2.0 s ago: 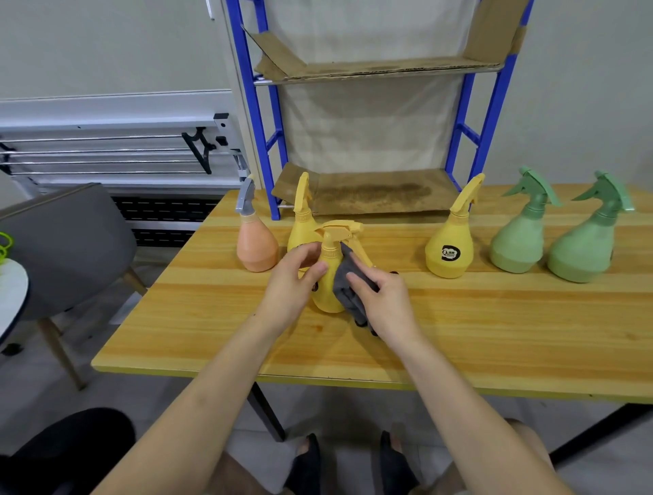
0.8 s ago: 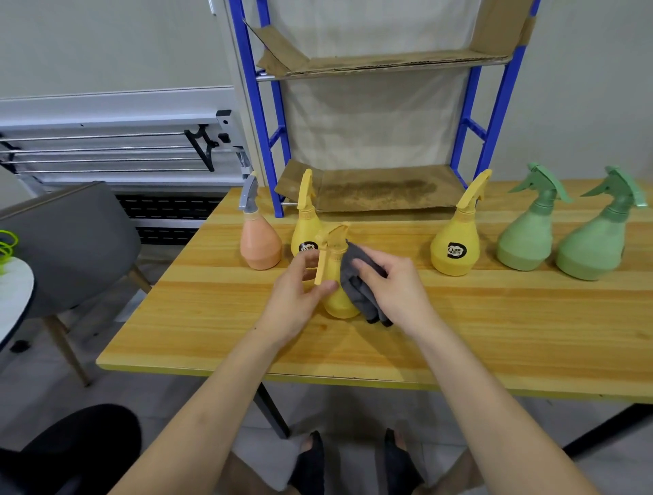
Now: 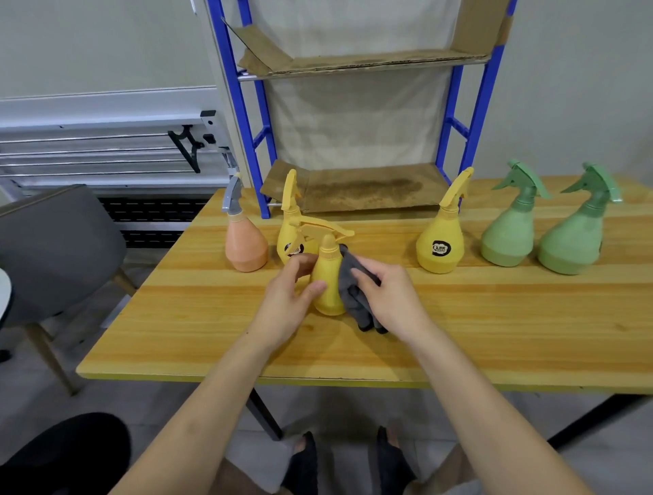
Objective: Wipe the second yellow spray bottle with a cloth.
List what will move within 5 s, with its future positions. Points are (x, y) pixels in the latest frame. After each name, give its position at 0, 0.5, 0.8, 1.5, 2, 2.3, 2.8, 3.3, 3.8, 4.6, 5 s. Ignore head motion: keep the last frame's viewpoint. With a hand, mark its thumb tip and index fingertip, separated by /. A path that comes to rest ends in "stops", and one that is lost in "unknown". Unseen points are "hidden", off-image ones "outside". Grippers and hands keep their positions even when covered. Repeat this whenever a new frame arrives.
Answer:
dark gray cloth: (356, 289) (351, 280) (357, 297) (358, 302) (353, 312) (354, 302) (349, 309) (350, 309) (351, 298) (351, 296) (350, 311)
left hand: (323, 282)/(320, 260) (331, 270)/(316, 255) (326, 270)/(316, 255) (334, 267)/(324, 244) (340, 261)/(322, 248) (332, 270)/(318, 249) (336, 262)/(315, 242) (321, 264)/(318, 258) (327, 270)/(313, 250) (319, 272)/(312, 253) (333, 272)/(314, 251)
right hand: (355, 271)/(342, 256) (346, 259)/(336, 243) (361, 301)/(352, 278) (357, 306)/(360, 280) (351, 317)/(353, 293) (358, 303)/(352, 280) (352, 310)/(354, 285) (350, 312)/(351, 277) (353, 301)/(346, 270) (355, 298)/(346, 270) (350, 312)/(351, 281)

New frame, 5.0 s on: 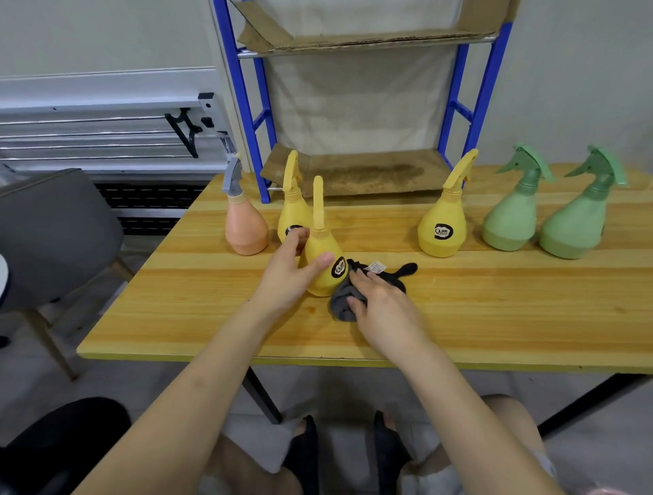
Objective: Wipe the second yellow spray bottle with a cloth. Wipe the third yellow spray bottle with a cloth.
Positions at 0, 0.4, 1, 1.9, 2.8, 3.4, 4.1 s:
yellow spray bottle: (323, 252) (327, 254) (365, 210) (421, 160) stops
yellow spray bottle: (445, 215) (445, 215) (445, 215) (445, 215) (397, 250) (385, 254) (385, 254)
dark gray cloth: (351, 294) (357, 276) (374, 281) (478, 228) (448, 235) (405, 233) (404, 242)
left hand: (335, 253)/(315, 233) (333, 256)/(319, 237) (363, 224)/(339, 207) (442, 180)/(433, 171) (393, 210)/(408, 191) (378, 214)/(395, 197) (378, 213)/(393, 195)
right hand: (352, 294)/(352, 264) (364, 278)/(347, 254) (385, 280)/(371, 269) (487, 233)/(487, 209) (457, 244)/(466, 217) (409, 239)/(406, 210) (410, 249)/(402, 222)

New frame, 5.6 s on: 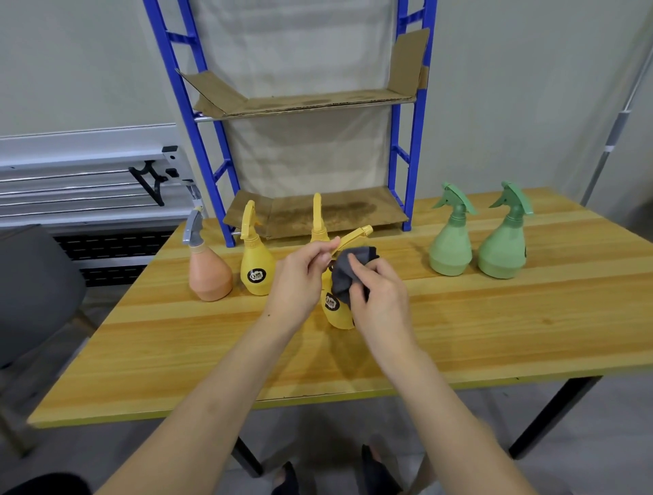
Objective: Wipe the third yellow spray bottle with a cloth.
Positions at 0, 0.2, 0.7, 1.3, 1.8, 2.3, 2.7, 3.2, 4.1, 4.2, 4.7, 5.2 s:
dark gray cloth: (351, 272) (362, 282) (363, 281) (384, 294) (376, 269) (377, 283) (373, 275) (372, 295) (370, 282) (369, 275) (338, 260) (345, 251)
left hand: (325, 254)/(338, 238) (327, 254)/(339, 237) (325, 252)/(338, 238) (326, 248)/(341, 240) (340, 240)/(352, 229) (341, 240)/(353, 230) (341, 238)/(354, 229) (337, 234)/(345, 228) (328, 245)/(330, 236) (323, 242)/(327, 233) (319, 236)/(330, 230) (322, 236)/(334, 229)
right hand: (355, 279)/(350, 254) (368, 282)/(362, 260) (371, 280)/(368, 257) (393, 292)/(385, 270) (382, 264)/(375, 251) (388, 271)/(375, 264) (382, 262)/(370, 252) (370, 272)/(369, 266) (367, 267)/(368, 258) (370, 258)/(368, 249) (342, 252)/(340, 242) (348, 244)/(348, 232)

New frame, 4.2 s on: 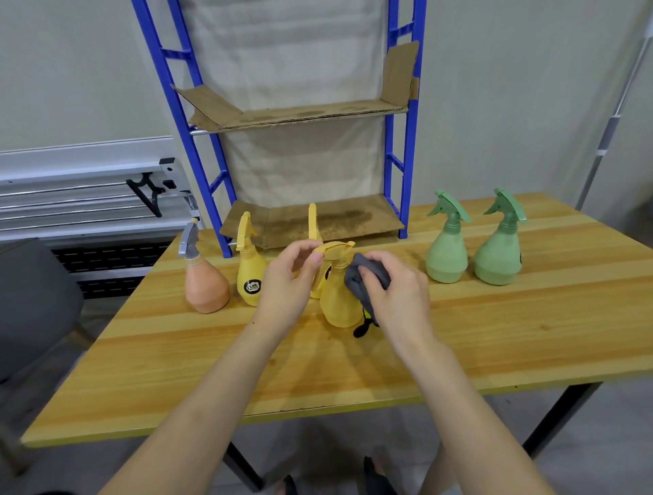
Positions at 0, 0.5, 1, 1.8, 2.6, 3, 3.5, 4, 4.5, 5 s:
yellow spray bottle: (339, 290) (337, 290) (341, 292) (342, 289) (341, 293) (336, 297) (330, 298) (328, 301) stops
dark gray cloth: (364, 285) (333, 270) (340, 262) (359, 291) (355, 290) (351, 298) (351, 302) (357, 313) (364, 337) (356, 295)
left hand: (317, 253)/(322, 244) (314, 247)/(325, 240) (316, 246)/(329, 239) (313, 241)/(323, 238) (310, 245)/(319, 240) (303, 245)/(315, 242) (296, 247)/(312, 246) (295, 247)/(312, 247) (292, 248)/(307, 245) (315, 290)/(318, 277)
right hand: (364, 268)/(363, 259) (337, 262)/(335, 252) (343, 254)/(343, 242) (363, 279)/(359, 270) (358, 279)/(355, 269) (353, 280)/(349, 266) (352, 283)/(347, 270) (354, 296)/(348, 284) (365, 322)/(363, 337) (355, 279)/(350, 266)

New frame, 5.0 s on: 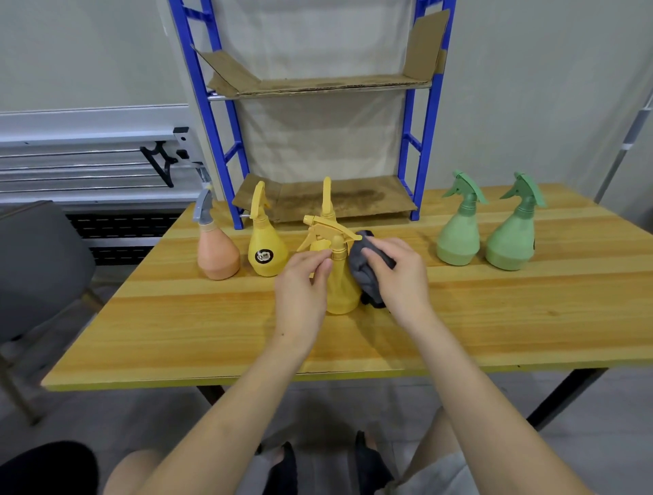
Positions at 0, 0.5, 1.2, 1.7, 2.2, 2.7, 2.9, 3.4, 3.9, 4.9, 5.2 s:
yellow spray bottle: (339, 275) (330, 270) (324, 271) (321, 273) (318, 275) (315, 275) stops
dark gray cloth: (366, 268) (355, 295) (351, 295) (351, 301) (351, 297) (337, 286) (343, 301) (340, 294) (334, 285) (337, 286) (344, 301)
left hand: (326, 261)/(330, 248) (333, 247)/(320, 245) (322, 252)/(320, 240) (315, 249)/(321, 241) (326, 268)/(312, 252) (317, 269)/(308, 251) (311, 268)/(306, 251) (304, 269)/(300, 247) (315, 272)/(303, 254) stops
right hand: (367, 252)/(362, 240) (353, 290)/(351, 278) (349, 278)/(344, 266) (346, 293)/(339, 279) (346, 302)/(344, 278) (334, 273)/(329, 254) (344, 290)/(332, 279) (340, 282)/(330, 264) (333, 275)/(328, 252) (331, 268)/(324, 270) (336, 286)/(332, 265)

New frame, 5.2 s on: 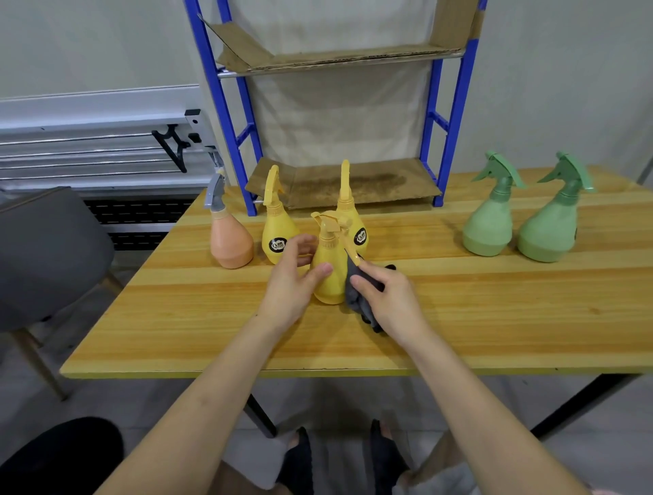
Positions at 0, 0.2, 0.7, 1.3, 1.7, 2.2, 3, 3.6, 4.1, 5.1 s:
dark gray cloth: (363, 294) (358, 280) (363, 297) (363, 301) (356, 285) (361, 300) (361, 300) (362, 309) (366, 303) (364, 290)
left hand: (330, 263)/(319, 239) (328, 266)/(325, 245) (332, 277)/(316, 249) (328, 271)/(320, 244) (337, 273)/(323, 243) (328, 271)/(317, 251) (319, 271)/(316, 245) (348, 257)/(323, 239) (337, 262)/(332, 246) (330, 263)/(321, 243)
right hand: (355, 277)/(350, 255) (353, 257)/(345, 236) (360, 274)/(353, 255) (363, 278)/(357, 260) (354, 257)/(348, 238) (355, 295)/(355, 257) (361, 282)/(352, 283) (357, 326)/(356, 297) (368, 303)/(361, 282) (365, 293)/(356, 270)

